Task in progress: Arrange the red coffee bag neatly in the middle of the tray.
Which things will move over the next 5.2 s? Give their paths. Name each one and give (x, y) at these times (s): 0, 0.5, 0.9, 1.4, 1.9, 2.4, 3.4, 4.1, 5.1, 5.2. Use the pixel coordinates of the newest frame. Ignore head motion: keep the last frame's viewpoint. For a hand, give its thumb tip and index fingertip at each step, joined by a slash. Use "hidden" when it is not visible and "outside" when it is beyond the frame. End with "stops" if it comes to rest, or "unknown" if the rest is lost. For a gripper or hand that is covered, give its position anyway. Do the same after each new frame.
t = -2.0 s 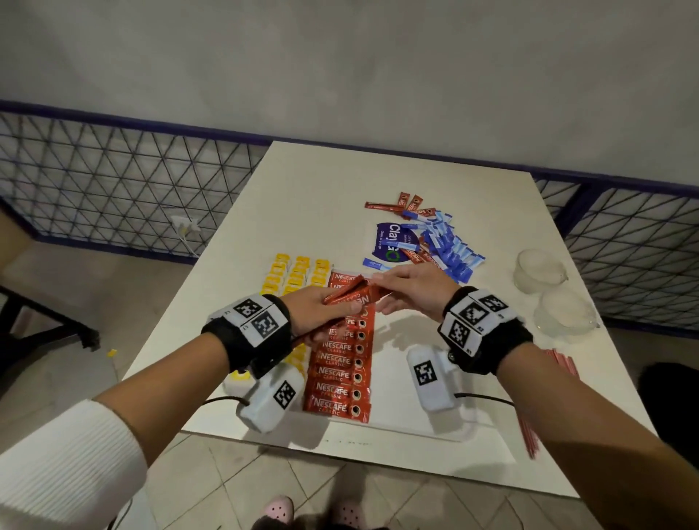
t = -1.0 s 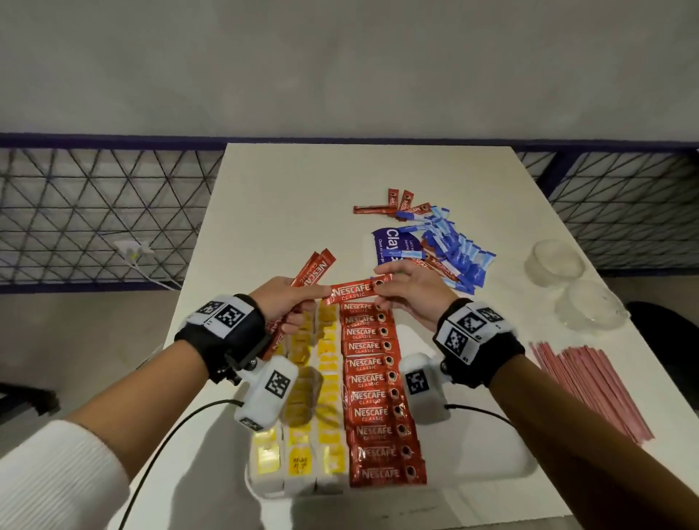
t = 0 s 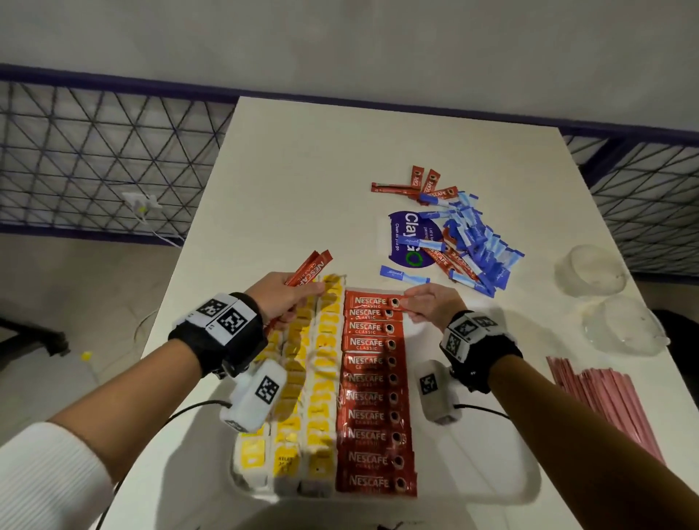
red Nescafe coffee sachet: (306, 278) (316, 277) (335, 284) (392, 287) (382, 306) (369, 290) (375, 312) stops
red Nescafe coffee sachet: (297, 276) (307, 277) (325, 279) (349, 288) (342, 276) (320, 273) (345, 284) (348, 283) (377, 292) (378, 295)
left hand: (326, 284)/(306, 295) (335, 284)/(325, 295) (354, 295)/(338, 299) (378, 296)/(364, 312) (378, 272)/(368, 291) (343, 278)/(339, 286) (358, 297)/(355, 294) (364, 293)/(355, 297) (348, 285)/(356, 287) (347, 293)/(356, 294)
right hand: (402, 303)/(401, 297) (394, 293)/(402, 289) (391, 278)/(395, 276) (411, 280)/(410, 280) (368, 289)/(369, 274) (387, 296)/(387, 296) (397, 313)/(403, 313) (397, 300)/(410, 296) (399, 300)/(389, 276) (398, 307)/(387, 287)

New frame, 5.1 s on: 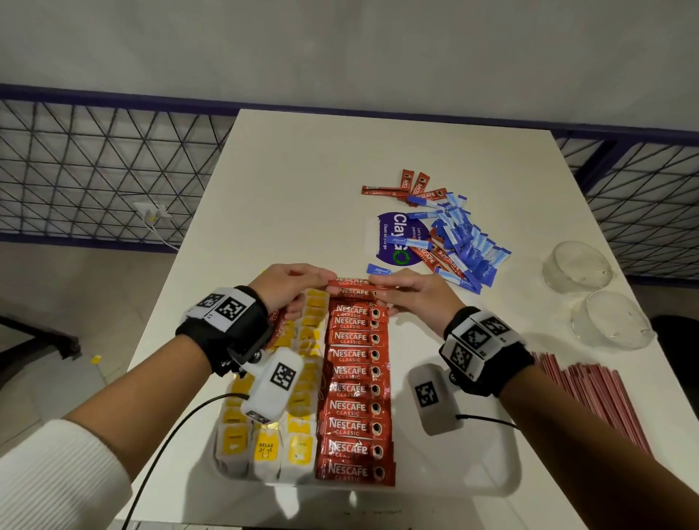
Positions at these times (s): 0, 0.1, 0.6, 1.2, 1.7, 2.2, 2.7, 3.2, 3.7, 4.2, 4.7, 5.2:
red Nescafe coffee sachet: (356, 284) (357, 288) (359, 318) (358, 324) (359, 324) (358, 325) (357, 327) (357, 327) (359, 326) (357, 312) (341, 295) (354, 295)
left hand: (327, 278)/(335, 280) (327, 286)/(335, 286) (333, 304)/(329, 299) (340, 314)/(339, 307) (343, 312)/(343, 293) (342, 313)/(338, 296) (341, 312)/(334, 295) (339, 313)/(333, 297) (341, 314)/(332, 297) (352, 309)/(342, 295) (349, 245)/(355, 244) (352, 288)/(362, 292)
right hand: (377, 292)/(368, 269) (377, 298)/(366, 279) (384, 318)/(382, 307) (372, 326)/(377, 317) (375, 325)/(381, 316) (374, 327)/(384, 316) (380, 311)/(386, 301) (382, 313)/(392, 304) (374, 325)/(396, 314) (367, 311)/(383, 303) (329, 307)/(329, 305) (353, 318)/(353, 312)

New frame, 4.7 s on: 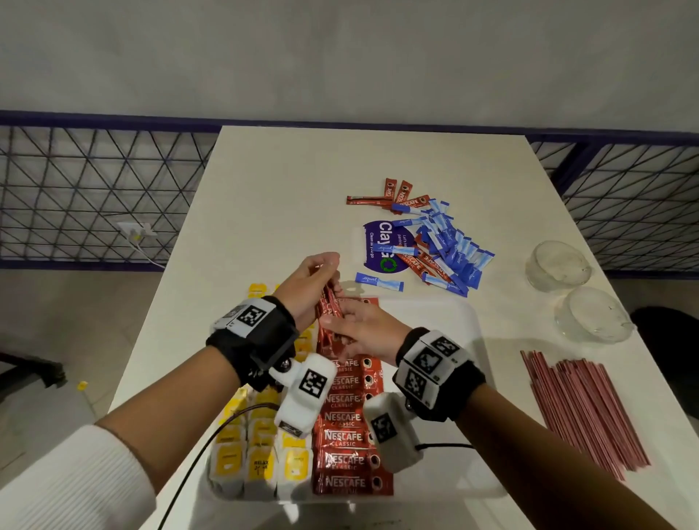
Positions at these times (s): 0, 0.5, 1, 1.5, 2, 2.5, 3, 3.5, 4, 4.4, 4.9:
red Nescafe coffee sachet: (330, 306) (343, 305) (358, 311) (390, 319) (357, 338) (350, 349) (349, 350) (350, 350) hidden hidden hidden
red Nescafe coffee sachet: (328, 304) (331, 315) (340, 309) (336, 313) (316, 320) (322, 320) (328, 324) (335, 328) (358, 344) (361, 329) (353, 353)
red Nescafe coffee sachet: (325, 306) (323, 307) (333, 303) (331, 311) (313, 322) hidden hidden hidden hidden (314, 322) (340, 342)
left hand: (335, 256)/(341, 255) (341, 298)/(350, 301) (350, 298)/(355, 307) (348, 316)/(344, 329) (332, 327)/(325, 336) (330, 340)/(318, 323) (337, 341)/(326, 336) (345, 342)/(332, 337) (379, 354)/(372, 356) (350, 317)/(345, 333) (365, 361)/(358, 351)
right hand: (318, 318)/(319, 316) (343, 328)/(343, 322) (359, 333)/(351, 327) (363, 328)/(363, 336) (375, 331)/(373, 339) (376, 344)/(375, 342) (372, 346)/(378, 340) (368, 325)/(377, 317) (371, 334)/(374, 328) (382, 342)/(388, 345) (375, 345)/(374, 338)

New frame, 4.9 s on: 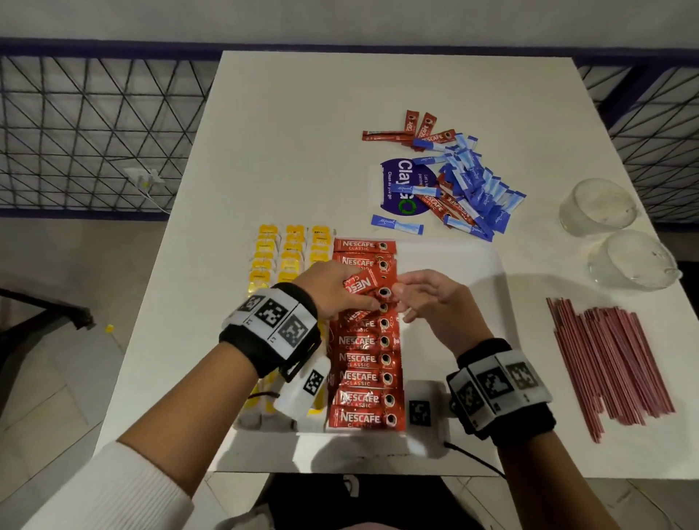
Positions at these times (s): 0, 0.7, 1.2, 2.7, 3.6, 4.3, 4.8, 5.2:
red Nescafe coffee sachet: (356, 284) (333, 284) (333, 281) (368, 310) (366, 325) hidden hidden hidden
left hand: (382, 303)/(374, 293) (348, 295)/(341, 283) (351, 290)/(342, 280) (374, 305)/(377, 294) (342, 299)/(344, 304) (343, 236)/(342, 235) (348, 156)/(345, 146) (423, 187)/(427, 179)
right hand: (393, 287)/(392, 279) (393, 313)/(394, 312) (392, 308)/(396, 313) (390, 305)/(396, 303) (387, 318)/(397, 323) (413, 241)/(427, 243) (456, 184)/(455, 189) (463, 195)/(468, 192)

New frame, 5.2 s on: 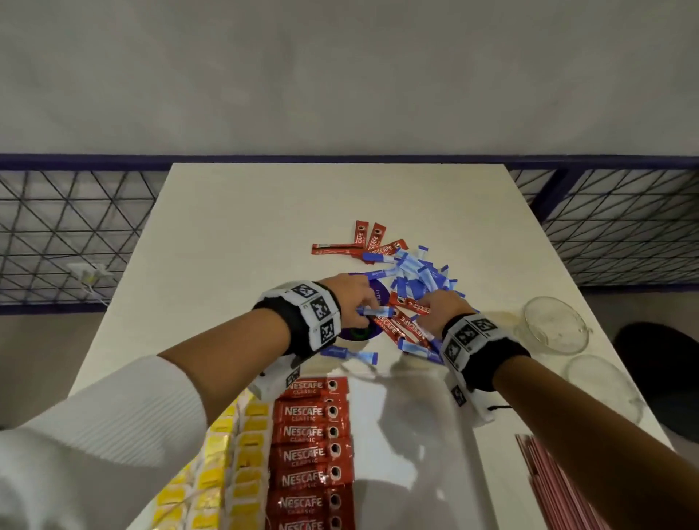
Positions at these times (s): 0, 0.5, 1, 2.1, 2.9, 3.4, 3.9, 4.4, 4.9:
bunch of red coffee sachets: (402, 325) (400, 328) (400, 324) (408, 289) (321, 231) (336, 240) (312, 247) (249, 264) (227, 431)
small bunch of red coffee sachets: (362, 243) (362, 243) (362, 243) (362, 243) (362, 232) (369, 255) (350, 241) (306, 235) (294, 404)
red Nescafe coffee sachet: hidden hidden hidden hidden hidden hidden hidden (300, 252) (275, 466)
pile of blue sachets: (422, 279) (419, 278) (422, 280) (426, 304) stops
left hand: (372, 318)/(377, 304) (389, 336)/(393, 311) (396, 330)/(396, 292) (390, 326)/(382, 318) (330, 229)/(331, 233) (336, 252)/(328, 246) (316, 259)/(300, 264) (281, 257)/(274, 260) (270, 425)/(254, 455)
right hand: (417, 315)/(422, 307) (404, 327)/(417, 320) (394, 327)/(410, 321) (435, 278)/(434, 278) (350, 244)/(349, 246) (374, 259)/(346, 230) (353, 229)/(352, 227) (290, 245)/(297, 240) (271, 453)/(285, 438)

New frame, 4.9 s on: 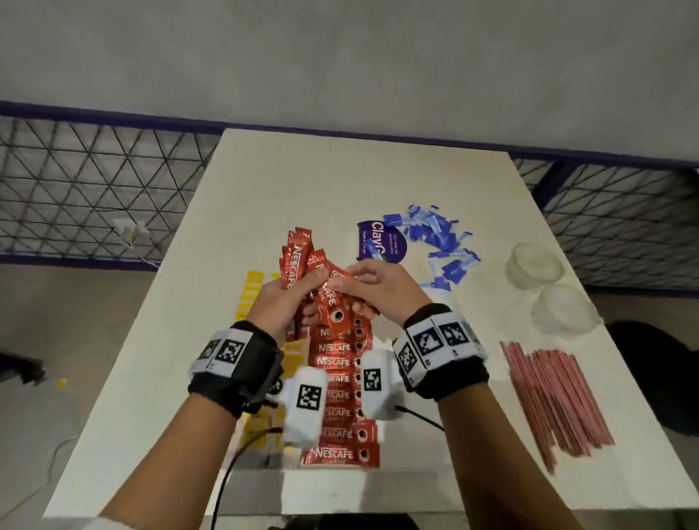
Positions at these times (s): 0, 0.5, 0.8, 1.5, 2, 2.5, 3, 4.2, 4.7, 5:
bunch of red coffee sachets: (297, 275) (252, 363) (253, 360) (252, 356) (252, 356) (256, 356) (294, 363) (278, 351) (297, 361) (302, 367)
red Nescafe coffee sachet: (344, 282) (325, 372) (336, 378) (341, 373) (341, 376) (340, 380) hidden hidden hidden hidden
red Nescafe coffee sachet: (330, 297) (278, 391) (277, 386) (278, 377) (277, 376) (281, 378) (322, 391) (346, 387) (343, 383) (343, 381)
left hand: (328, 271)/(317, 287) (282, 358)/(285, 360) (281, 350)/(287, 346) (280, 345)/(286, 349) (279, 345)/(283, 343) (283, 345)/(289, 346) (332, 362)/(329, 354) (306, 352)/(293, 365) (320, 375)/(313, 380) (322, 379)/(312, 385)
right hand: (329, 284)/(337, 282) (340, 386)/(350, 378) (372, 381)/(368, 373) (369, 368)/(373, 371) (367, 368)/(369, 370) (370, 368)/(375, 373) (310, 392)/(323, 367) (379, 392)/(378, 387) (369, 394)/(374, 390) (368, 395)/(373, 388)

